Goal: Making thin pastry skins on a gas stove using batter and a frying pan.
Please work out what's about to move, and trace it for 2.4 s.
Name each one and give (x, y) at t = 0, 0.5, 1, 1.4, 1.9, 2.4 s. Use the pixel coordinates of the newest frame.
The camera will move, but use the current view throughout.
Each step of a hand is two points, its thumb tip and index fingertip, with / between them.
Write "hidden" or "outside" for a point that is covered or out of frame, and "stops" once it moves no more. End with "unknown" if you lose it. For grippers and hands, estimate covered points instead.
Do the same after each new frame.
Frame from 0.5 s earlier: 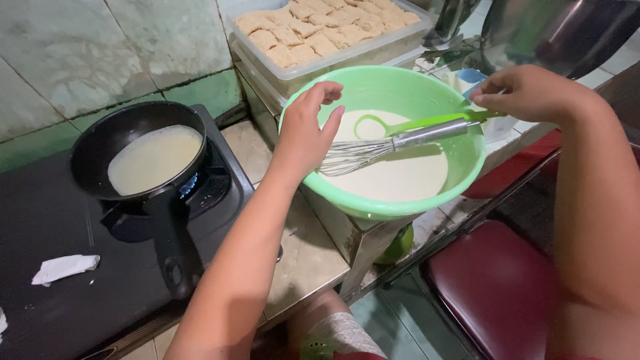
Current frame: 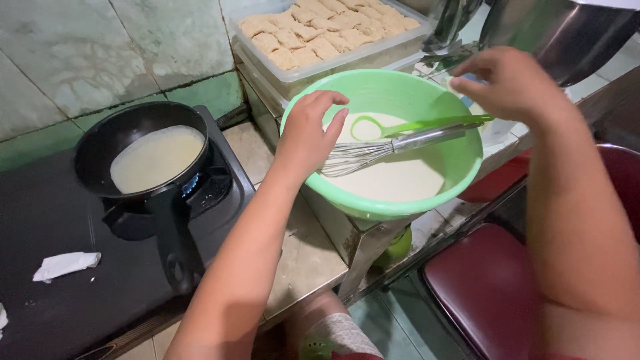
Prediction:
left hand: (345, 113)/(342, 104) (313, 115)/(305, 100) outside (41, 230)/outside (92, 232)/(32, 211) (88, 236)/(52, 215)
right hand: (455, 85)/(458, 74) (307, 92)/(298, 81) (197, 134)/(192, 129) (243, 150)/(242, 136) (227, 174)/(226, 144) (220, 173)/(233, 133)

